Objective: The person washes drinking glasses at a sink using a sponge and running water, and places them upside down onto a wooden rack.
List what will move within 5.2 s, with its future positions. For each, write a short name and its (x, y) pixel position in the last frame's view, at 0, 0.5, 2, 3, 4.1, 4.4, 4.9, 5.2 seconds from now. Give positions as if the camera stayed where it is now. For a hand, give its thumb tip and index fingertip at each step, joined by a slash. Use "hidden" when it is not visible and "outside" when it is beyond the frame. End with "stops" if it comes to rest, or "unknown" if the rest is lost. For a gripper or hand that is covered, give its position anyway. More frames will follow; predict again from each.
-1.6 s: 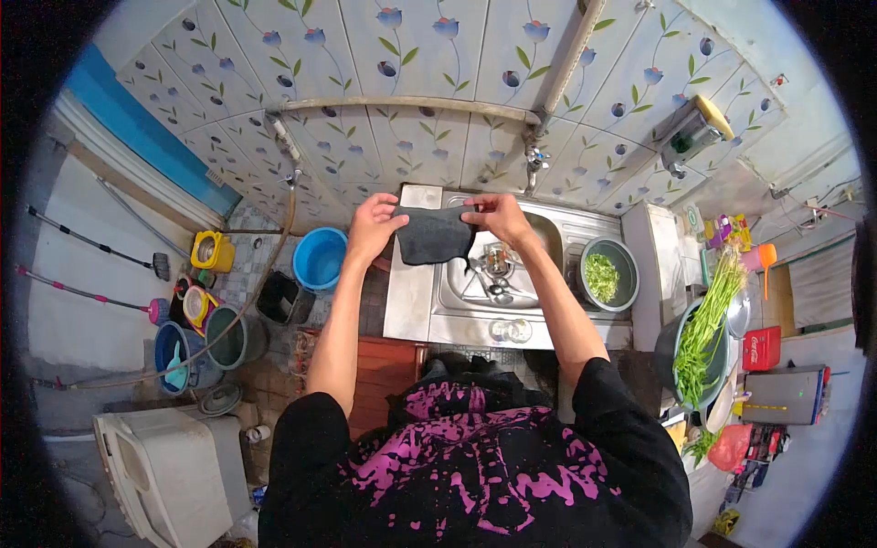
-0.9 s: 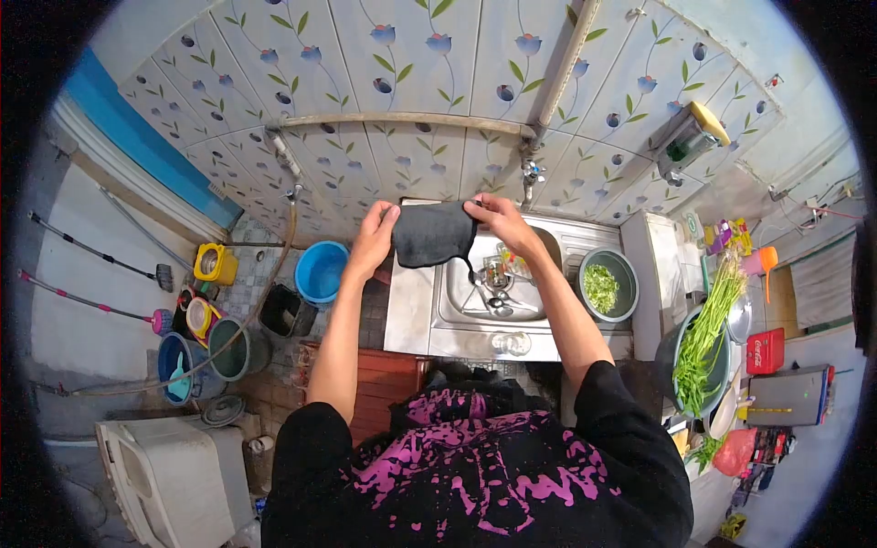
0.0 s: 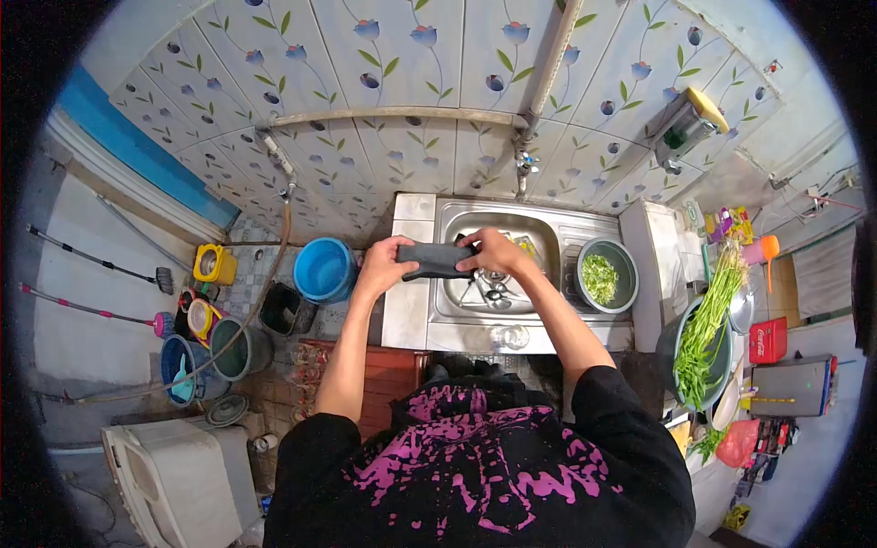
dark gray cloth: (436, 260) (452, 265) (498, 289) (502, 238) (541, 195) (541, 192) (548, 198) (545, 199)
flower-printed drinking glass: (508, 337) (508, 337) (514, 283) (514, 253) (562, 213) (565, 212) (566, 214) (559, 213)
left hand: (418, 266)/(415, 247) (435, 260)/(436, 255) (496, 270)/(494, 252) (508, 239)/(490, 224) (557, 200)/(544, 197) (553, 193)/(540, 200) (555, 193)/(549, 197) (549, 194)/(545, 194)
right hand: (461, 267)/(463, 251) (469, 261)/(471, 258) (520, 258)/(498, 256) (535, 220)/(511, 217) (572, 189)/(550, 192) (575, 186)/(548, 193) (573, 186)/(547, 195) (568, 186)/(556, 186)

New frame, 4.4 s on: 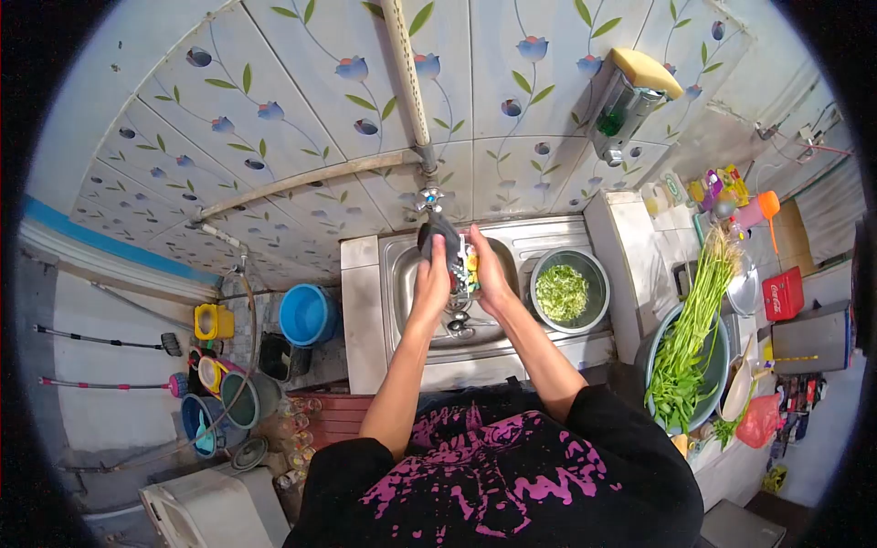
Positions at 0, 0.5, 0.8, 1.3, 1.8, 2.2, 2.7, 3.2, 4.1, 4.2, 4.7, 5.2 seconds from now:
dark gray cloth: (440, 241) (446, 247) (444, 248) (440, 242) (431, 245) (426, 245) (431, 243) (450, 267) (431, 252) (427, 249) (433, 263) (443, 274)
flower-printed drinking glass: (465, 263) (468, 264) (460, 264) (460, 256) (456, 255) (455, 260) (456, 266) (445, 251) (450, 273) (450, 271) (452, 275) (442, 255)
left hand: (447, 243)/(447, 245) (447, 244)/(453, 242) (443, 245)/(450, 238) (439, 239)/(438, 233) (437, 242)/(440, 236) (438, 243)/(431, 237) (449, 249)/(440, 242) (460, 265)/(429, 231) (436, 247)/(430, 242) (432, 249)/(428, 244) (448, 267)/(427, 239) (442, 261)/(428, 236)
right hand: (477, 225)/(450, 239) (477, 224)/(449, 241) (468, 227)/(461, 225) (468, 221)/(442, 231) (468, 224)/(439, 231) (465, 230)/(438, 237) (468, 236)/(448, 234) (465, 228)/(443, 229) (460, 234)/(431, 246) (464, 229)/(435, 233) stops

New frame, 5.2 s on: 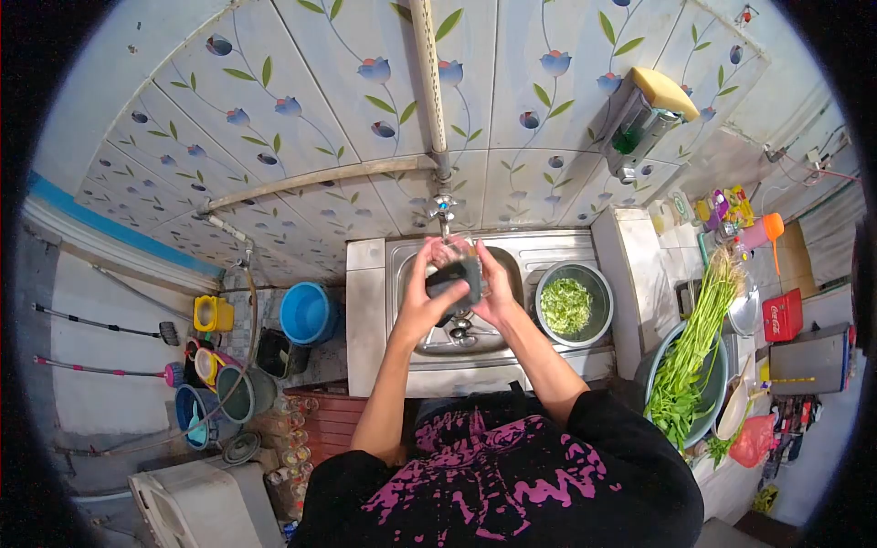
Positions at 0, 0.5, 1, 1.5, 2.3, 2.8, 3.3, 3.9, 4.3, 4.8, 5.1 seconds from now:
dark gray cloth: (454, 282) (448, 283) (454, 293) (440, 285) (429, 282) (430, 283) (422, 279) (411, 285) (427, 297) (429, 306) (433, 297)
flower-printed drinking glass: (454, 263) (446, 266) (451, 270) (455, 286) (453, 292) (457, 293) (459, 289) (465, 285) (462, 300) (470, 303) (464, 296)
left hand: (454, 270)/(441, 244) (455, 274)/(437, 252) (455, 280)/(442, 255) (450, 278)/(439, 262) (442, 281)/(430, 267) (447, 287)/(433, 273) (435, 277)/(415, 262) (409, 300)/(404, 265) (429, 308)/(431, 279) (426, 319)/(429, 287) (437, 311)/(431, 285)
right hand: (478, 243)/(450, 240) (472, 244)/(444, 245) (473, 240)/(438, 249) (464, 245)/(434, 252) (456, 254)/(434, 262) (466, 256)/(435, 276) (469, 258)/(440, 281) (472, 264)/(463, 269) (459, 273)/(453, 282) stops

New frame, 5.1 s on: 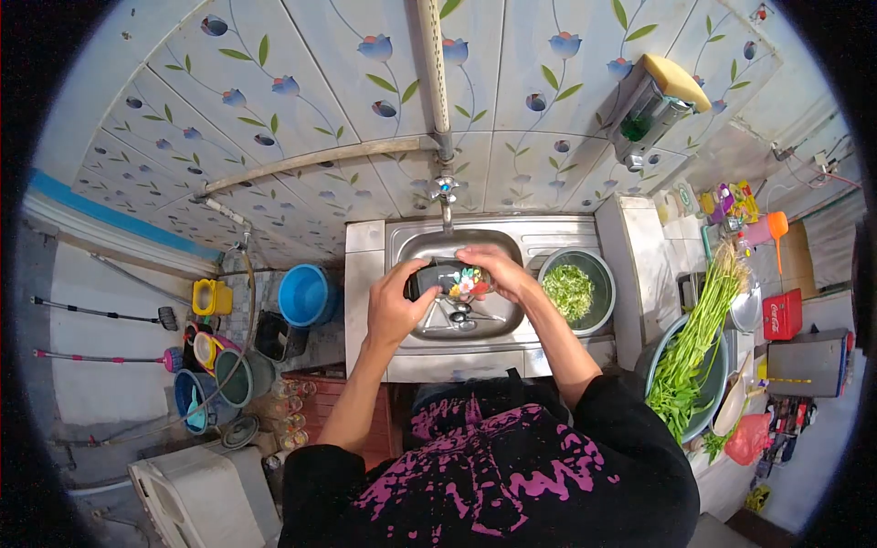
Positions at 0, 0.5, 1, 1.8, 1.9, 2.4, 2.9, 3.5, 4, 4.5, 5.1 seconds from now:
dark gray cloth: (433, 281) (449, 288) (455, 273) (459, 280) (460, 288) (456, 280) (448, 280) (428, 288) (400, 310) (362, 344) (367, 348)
flower-printed drinking glass: (465, 281) (466, 287) (466, 275) (479, 272) (476, 281) (473, 271) (463, 279) (447, 291) (433, 294) (432, 315) (382, 361)
left hand: (437, 295)/(431, 269) (447, 310)/(452, 277) (454, 294)/(458, 286) (447, 295)/(451, 274) (454, 298)/(461, 281) (452, 298)/(454, 281) (447, 287)/(459, 269) (422, 298)/(423, 276) (390, 324)/(392, 312) (364, 356)/(356, 351) (364, 396)/(336, 377)
right hand: (460, 252)/(457, 263) (464, 255)/(464, 266) (468, 248)/(463, 249) (482, 240)/(481, 253) (472, 258)/(469, 273) (486, 242)/(480, 250) (466, 246)/(464, 261) (440, 264)/(433, 282) (433, 266)/(423, 273) (428, 290)/(420, 302) (378, 345)/(376, 361)

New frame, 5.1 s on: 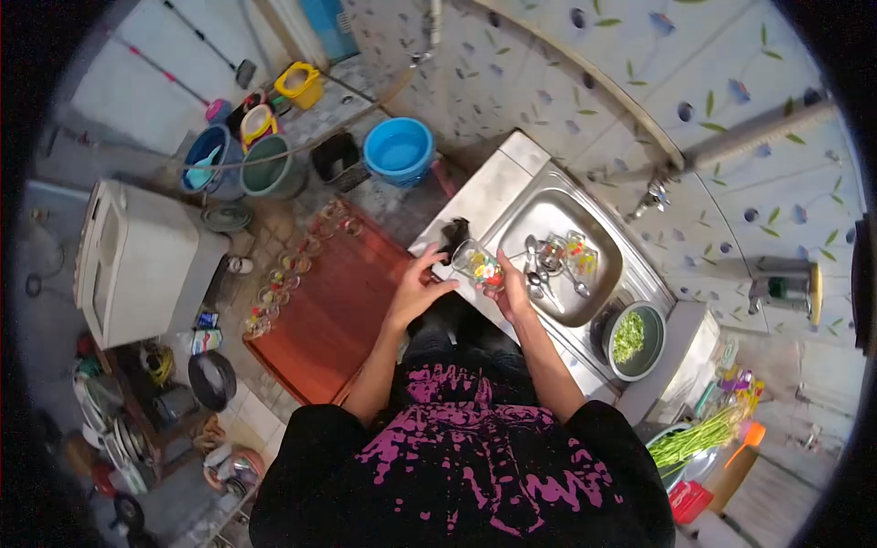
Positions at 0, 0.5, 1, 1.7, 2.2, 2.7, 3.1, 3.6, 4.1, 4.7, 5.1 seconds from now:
flower-printed drinking glass: (478, 264) (360, 278) (329, 251) (335, 243) (334, 242) (332, 240) (332, 240) (332, 240) (332, 240) hidden hidden
flower-printed drinking glass: (551, 258) (551, 258) (551, 258) (551, 258) (551, 258) (551, 258) (551, 258) (551, 258) (551, 252) stops
left hand: (456, 284)/(439, 244) (363, 289)/(347, 266) (332, 249)/(310, 242) (339, 245)/(316, 239) (342, 251)/(322, 245) (387, 256)/(382, 253) (491, 259)/(489, 252) (551, 269)/(565, 240) (550, 265)/(570, 237) (557, 260)/(578, 231) (574, 263)/(566, 242)
right hand: (502, 250)/(482, 262) (383, 267)/(390, 270) (373, 272)/(381, 273) (403, 286)/(406, 290) (415, 288)/(416, 291) (474, 283)/(469, 285) (529, 293)/(522, 294) (576, 319)/(568, 320) (582, 347)/(573, 347) (574, 335)/(566, 335) (578, 310)/(576, 309)

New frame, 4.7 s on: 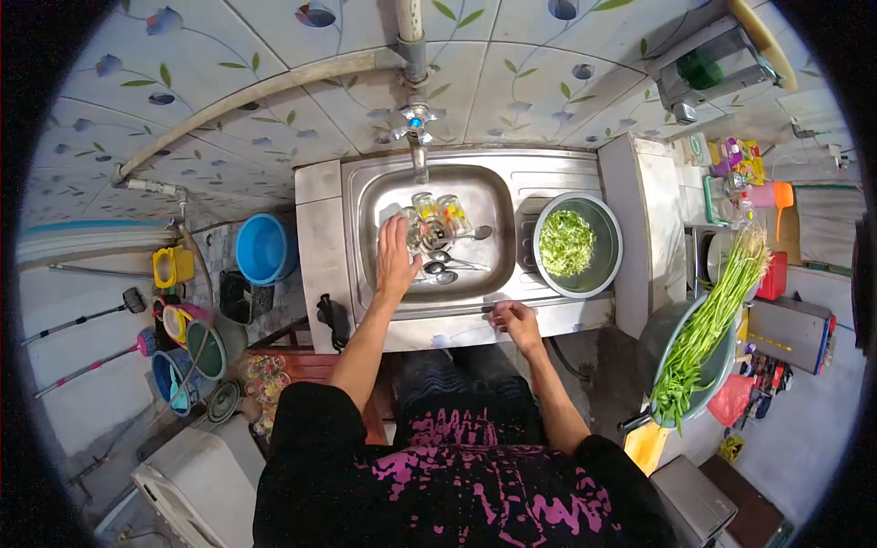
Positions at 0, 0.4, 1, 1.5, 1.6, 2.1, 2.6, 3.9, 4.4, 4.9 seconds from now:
flower-printed drinking glass: (407, 230) (408, 241) (431, 214) (427, 197) (429, 196) (427, 196) (427, 196) (413, 212) stops
chrome tap handle with blue cap: (415, 123) (415, 123) (415, 123) (415, 128) (416, 128) (416, 128) (415, 126) (407, 146) stops
left hand: (419, 256)/(405, 218) (426, 256)/(407, 238) (406, 179)/(387, 146) (417, 146)/(424, 115) (415, 145)/(422, 114) (425, 139)/(414, 118) (420, 136)/(408, 118) (412, 189)/(421, 199) (419, 170)/(389, 162) (423, 155)/(423, 163)
right hand: (501, 304)/(496, 308) (477, 289)/(479, 283) (420, 232)/(437, 196) (415, 214)/(431, 177) (415, 212)/(431, 175) (413, 213)/(431, 175) (412, 213)/(429, 180) (423, 160)/(414, 171) (433, 166)/(412, 176) (428, 163)/(416, 170)

